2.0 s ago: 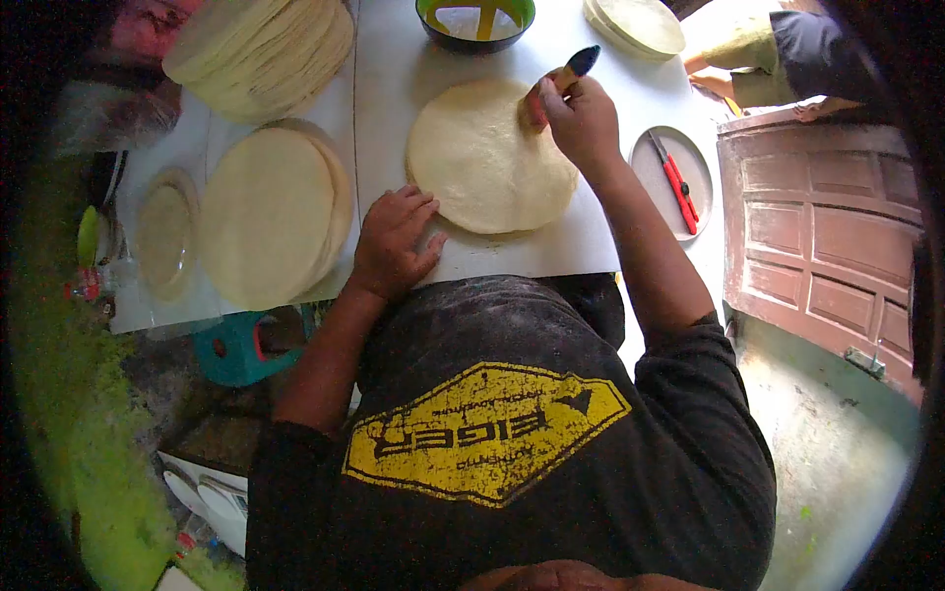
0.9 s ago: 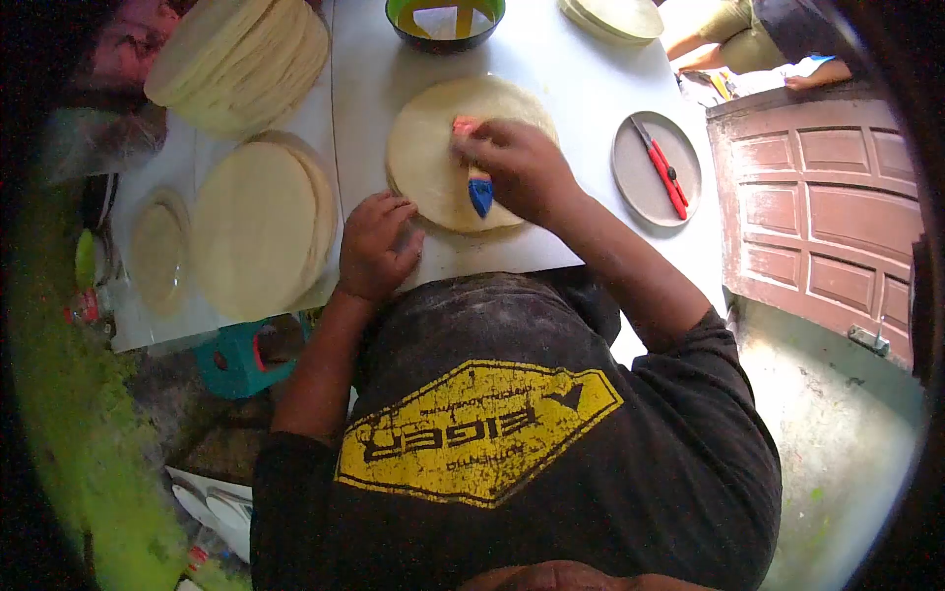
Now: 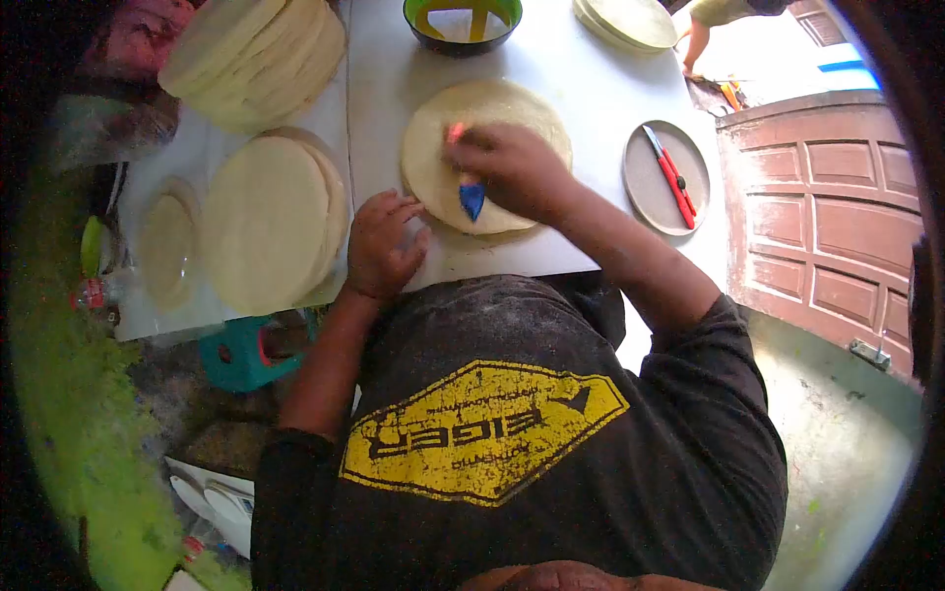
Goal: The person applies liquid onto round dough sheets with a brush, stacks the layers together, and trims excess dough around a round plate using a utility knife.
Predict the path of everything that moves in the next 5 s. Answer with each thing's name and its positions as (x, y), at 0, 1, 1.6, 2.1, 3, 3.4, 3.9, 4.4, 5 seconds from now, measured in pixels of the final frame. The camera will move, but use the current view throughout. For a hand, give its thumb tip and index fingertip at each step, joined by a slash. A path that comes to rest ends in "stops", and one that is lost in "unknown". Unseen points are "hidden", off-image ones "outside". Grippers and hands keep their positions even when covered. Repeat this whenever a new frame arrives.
pastry brush with blue-tipped handle: (467, 177) (486, 247) (493, 84) (537, 2) (514, 164) (505, 154) (504, 10) (492, 24) (492, 24)
left hand: (424, 232)/(420, 208) (424, 230)/(422, 208) (423, 231)/(421, 210) (430, 232)/(426, 211) (427, 233)/(421, 211) (420, 232)/(416, 214) (297, 300)/(277, 267) (293, 297)/(279, 276) (249, 291)/(239, 274)
right hand: (470, 179)/(456, 164) (497, 237)/(482, 224) (489, 104)/(490, 101) outside/(514, 12) (508, 171)/(499, 163) (514, 164)/(502, 150) (501, 16)/(489, 3) (423, 99)/(424, 50) (271, 251)/(272, 238)

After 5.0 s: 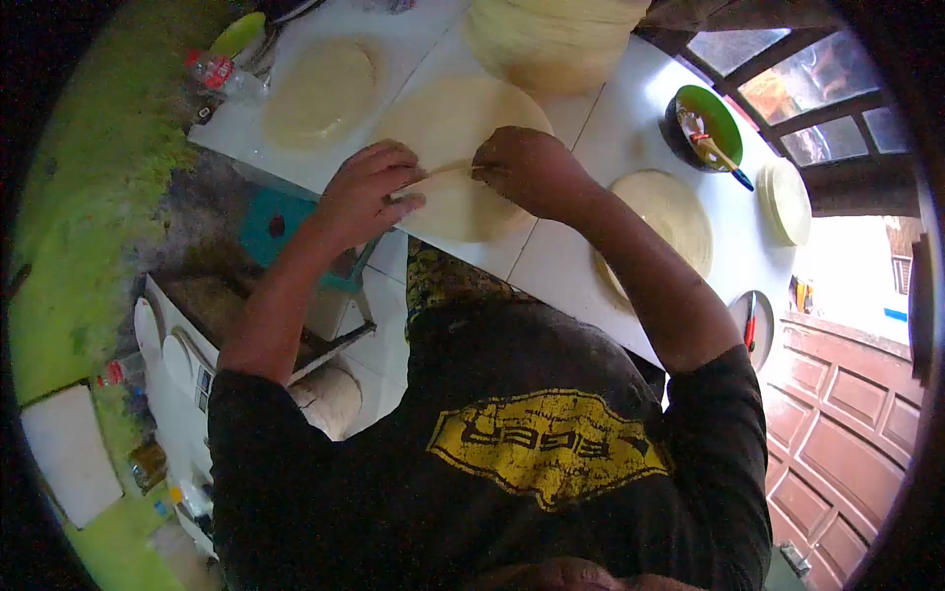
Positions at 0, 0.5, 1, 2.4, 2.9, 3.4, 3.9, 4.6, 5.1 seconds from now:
round dough sheet: (455, 140) (489, 43) (691, 148) (665, 245) (664, 246) (635, 301) stops
red utility knife: (750, 324) (750, 324) (750, 324) (750, 324) (750, 324) (750, 324) (750, 324) (767, 336) (787, 359)
left hand: (417, 197)/(419, 175) (404, 16)/(410, 10) (699, 72)/(680, 69) (611, 279)/(626, 273) (598, 282)/(605, 270) (629, 265)/(649, 204) (610, 266)/(631, 202) (665, 287)/(692, 242) (686, 337)/(705, 289)
right hand: (482, 184)/(485, 174) (541, 20)/(550, 17) (774, 151)/(773, 157) (675, 321)/(680, 312) (675, 322)/(683, 312) (654, 235)/(679, 202) (631, 246)/(653, 208) (758, 344)/(768, 340) (781, 357)/(781, 353)

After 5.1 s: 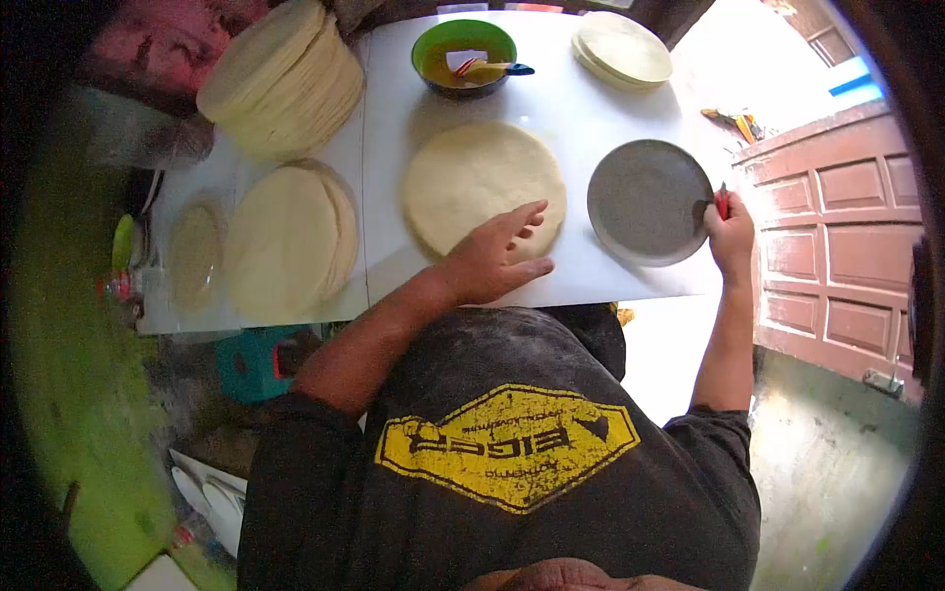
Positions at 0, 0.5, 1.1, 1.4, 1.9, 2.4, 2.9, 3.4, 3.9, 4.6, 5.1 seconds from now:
round gray plate: (650, 202) (487, 189) (482, 191) (484, 193) (485, 193) (489, 189) (484, 193) (477, 193) (457, 184) hidden hidden
red utility knife: (722, 204) (592, 179) (550, 167) (551, 167) (550, 169) (549, 166) (574, 194) (602, 182) (418, 215) (418, 232) (417, 241)
left hand: (548, 267)/(545, 205) (442, 209)/(435, 177) (445, 231)/(423, 193) (440, 222)/(425, 198) (448, 207)/(455, 191) (474, 218)/(469, 187) (499, 217)/(508, 176) (545, 252)/(531, 179) (549, 259)/(543, 203) (545, 262)/(540, 210) (542, 257)/(538, 201)
right hand: (712, 206)/(711, 201) (575, 181)/(566, 156) (545, 180)/(552, 163) (545, 180)/(552, 163) (542, 180)/(549, 162) (539, 179)/(549, 165) (569, 181)/(566, 171) (611, 173)/(595, 160) (465, 210)/(426, 195) (426, 232)/(410, 230) (397, 227)/(390, 228)

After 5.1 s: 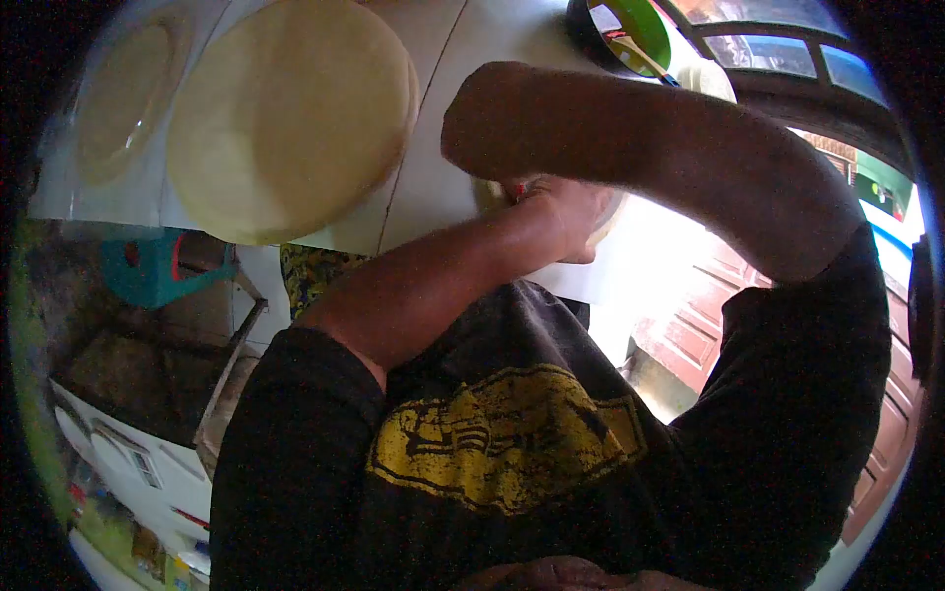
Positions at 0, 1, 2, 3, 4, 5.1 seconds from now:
round gray plate: hidden (562, 159) (555, 166) (564, 175) (615, 139) (577, 156)
red utility knife: (518, 191) (536, 85) (583, 96) (639, 235) (613, 271) (555, 258)
left hand: (602, 254)/(612, 196) (581, 240)/(609, 180) (581, 242)/(610, 186) (599, 194)/(602, 185) (650, 157)/(658, 154) (589, 171)/(620, 166)
right hand: (501, 161)/(471, 149) (580, 83)/(555, 64) (631, 102)/(601, 93) (643, 243)/(641, 222) (638, 214)/(630, 222) (590, 226)/(577, 235)

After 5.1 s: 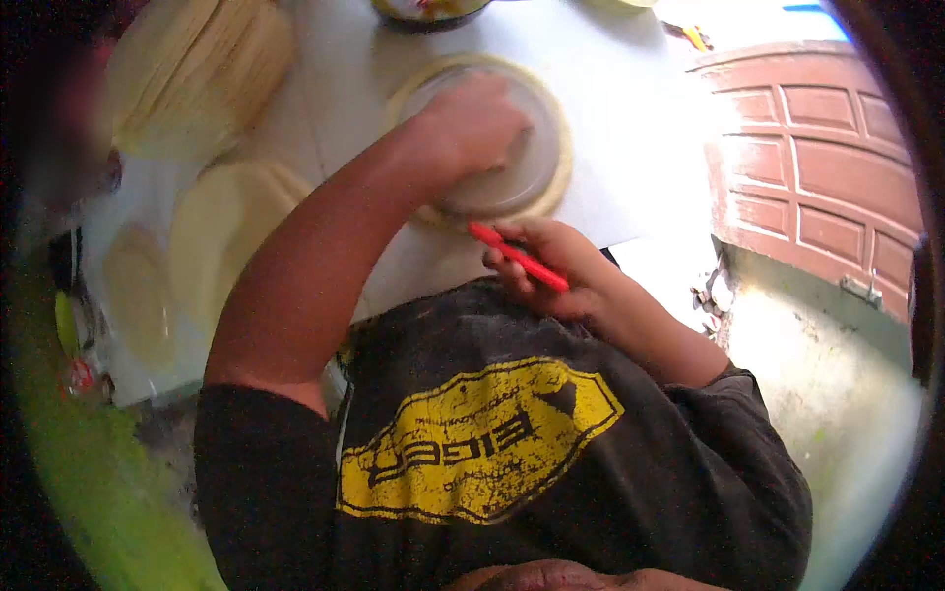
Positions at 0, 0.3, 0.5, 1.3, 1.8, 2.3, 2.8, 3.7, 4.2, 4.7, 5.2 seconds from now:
round gray plate: (484, 142) (478, 157) (475, 155) (474, 178) (474, 162) (474, 147) stops
red utility knife: (512, 254) (629, 175) (621, 126) stops
bunch of dough trimmings: hidden hidden hidden (468, 91) (745, 280) (710, 286) (615, 253) (615, 253) (615, 253) (615, 253) hidden
left hand: (497, 153)/(525, 124) (490, 175)/(522, 141) (488, 176)/(521, 139) (493, 176)/(506, 146) (448, 258)/(379, 188) (427, 167)/(388, 132) (428, 170)/(387, 132) (472, 346)/(459, 305) (393, 370)/(394, 368) (380, 421)/(378, 404) (339, 525)/(322, 492)
right hand: (501, 224)/(493, 240) (631, 198)/(633, 173) (623, 149)/(645, 126) (515, 137)/(518, 109) (853, 339)/(852, 304) (731, 286)/(726, 273) (685, 255)/(684, 250) (730, 381)/(731, 351) (608, 317)/(600, 307) (605, 338)/(593, 325) (662, 321)/(661, 323)

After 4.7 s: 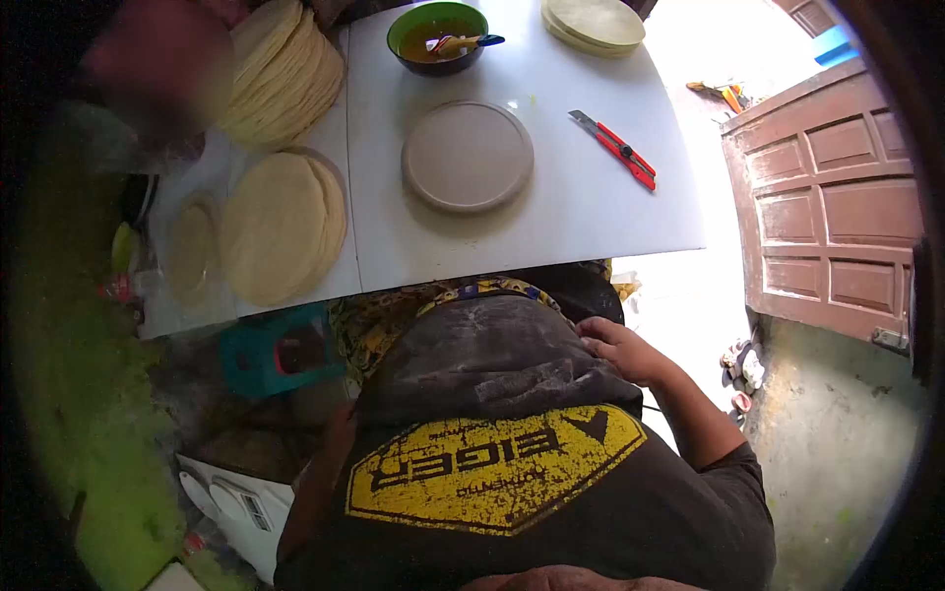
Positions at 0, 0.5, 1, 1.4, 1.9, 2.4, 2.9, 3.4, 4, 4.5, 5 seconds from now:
left hand: (360, 405)/(365, 391) (267, 442)/(268, 412) (284, 254)/(296, 230) (364, 296)/(390, 259) (433, 210)/(455, 214) (447, 213)/(469, 193) (431, 182)/(454, 164) (384, 212)/(406, 179) (388, 227)/(411, 198) (400, 245)/(428, 218) (425, 457)/(485, 439)
right hand: (581, 339)/(574, 330) (641, 321)/(642, 325) (599, 203)/(585, 214) (639, 163)/(624, 142) (621, 139)/(607, 143) (596, 152)/(581, 152) (589, 154)/(575, 154) (596, 142)/(579, 146) (586, 151)/(570, 157) (552, 284)/(509, 243) (618, 251)/(571, 195)

